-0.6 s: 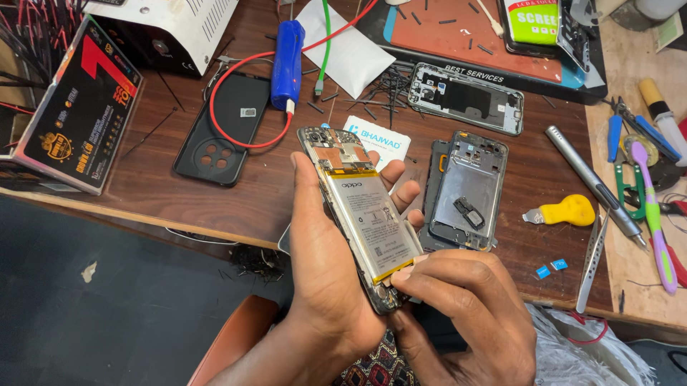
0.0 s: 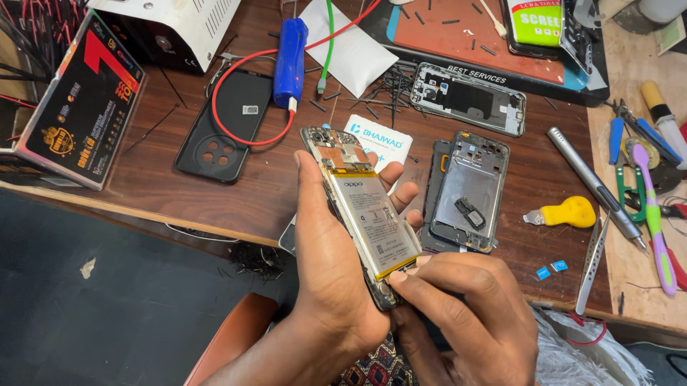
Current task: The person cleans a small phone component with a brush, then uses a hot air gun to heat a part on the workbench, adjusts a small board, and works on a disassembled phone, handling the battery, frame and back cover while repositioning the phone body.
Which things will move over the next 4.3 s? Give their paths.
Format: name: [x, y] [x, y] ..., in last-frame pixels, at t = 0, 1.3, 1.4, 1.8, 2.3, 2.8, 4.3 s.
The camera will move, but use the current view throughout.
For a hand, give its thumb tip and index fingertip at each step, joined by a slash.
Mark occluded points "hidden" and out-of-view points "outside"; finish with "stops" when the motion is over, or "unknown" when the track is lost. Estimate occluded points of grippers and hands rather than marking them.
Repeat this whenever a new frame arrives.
opened Oppo phone body with exposed battery: [363, 216] [400, 197] [399, 196] [403, 200] [409, 203] [427, 219] [420, 208]
left hand: [291, 161]/[372, 162] [373, 166]/[406, 166] [368, 165]/[404, 165] [365, 163]/[401, 162] [372, 164]/[407, 158] [390, 174]/[425, 150] [401, 185]/[414, 148]
right hand: [391, 301]/[401, 278] [444, 284]/[467, 247] [446, 289]/[468, 249] [458, 287]/[462, 258] [459, 292]/[476, 268] [460, 337]/[507, 287] [442, 304]/[484, 276]

